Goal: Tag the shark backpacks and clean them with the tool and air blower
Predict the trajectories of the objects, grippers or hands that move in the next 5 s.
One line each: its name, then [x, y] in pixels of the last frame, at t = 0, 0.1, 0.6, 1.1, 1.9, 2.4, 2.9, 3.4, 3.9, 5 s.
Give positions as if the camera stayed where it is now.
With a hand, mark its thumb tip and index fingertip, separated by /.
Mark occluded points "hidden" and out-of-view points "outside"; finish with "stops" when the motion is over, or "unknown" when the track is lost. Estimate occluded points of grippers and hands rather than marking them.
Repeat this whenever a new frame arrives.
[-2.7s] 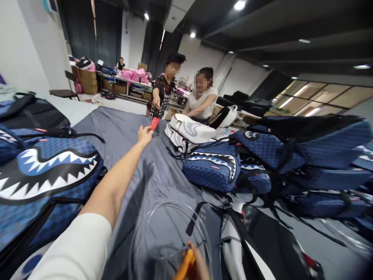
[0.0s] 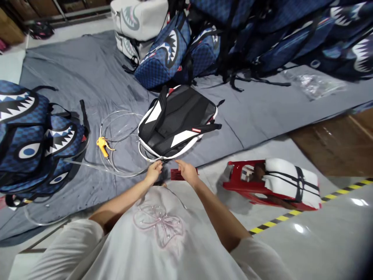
red hang tag: [177, 174] [176, 174] [165, 175] [171, 168] [170, 170] stops
left hand: [163, 165]/[164, 162] [162, 164]/[164, 161] [161, 165]/[163, 165] [157, 166]/[161, 167] [164, 167]/[168, 166] [164, 164]/[167, 164] [166, 166]/[169, 166] [167, 167]/[170, 167] stops
right hand: [180, 164]/[174, 162] [178, 163]/[172, 162] [167, 165]/[165, 166] [181, 162]/[178, 159] [174, 159]/[171, 158] [170, 162]/[168, 163] [171, 164]/[169, 165] [171, 164]/[169, 166] [170, 166]/[170, 167] [170, 166]/[168, 169]

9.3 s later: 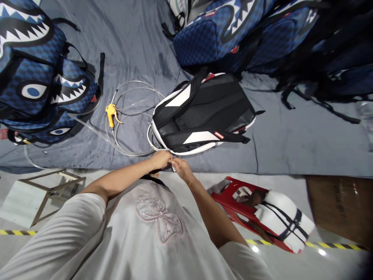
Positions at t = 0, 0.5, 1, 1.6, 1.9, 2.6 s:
right hand: [172, 162]/[172, 165] [172, 161]/[173, 163] [173, 160]/[175, 157] [174, 160]/[176, 157] stops

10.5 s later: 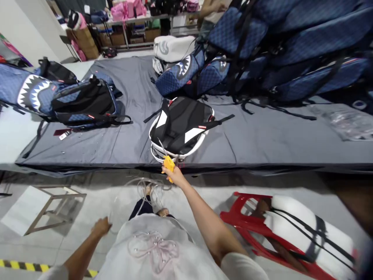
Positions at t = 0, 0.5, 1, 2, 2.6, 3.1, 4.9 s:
yellow air blower gun with clear hose: [169, 166] [196, 199] [196, 157] [196, 118] [255, 119] [242, 117] [212, 157]
black and white backpack: [181, 128] [181, 128] [179, 126] [182, 127] [185, 124] [187, 122] hidden
right hand: [165, 167]/[164, 165] [186, 207]/[180, 202] unknown

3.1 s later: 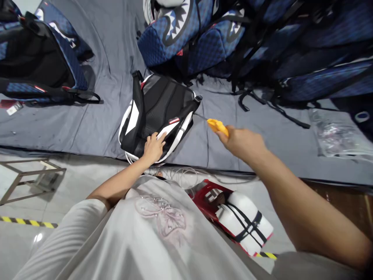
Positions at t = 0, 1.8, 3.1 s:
yellow air blower gun with clear hose: [217, 128] [179, 161] [170, 185]
right hand: [206, 142]/[213, 143] [177, 165]/[182, 169] [171, 192]/[173, 194]

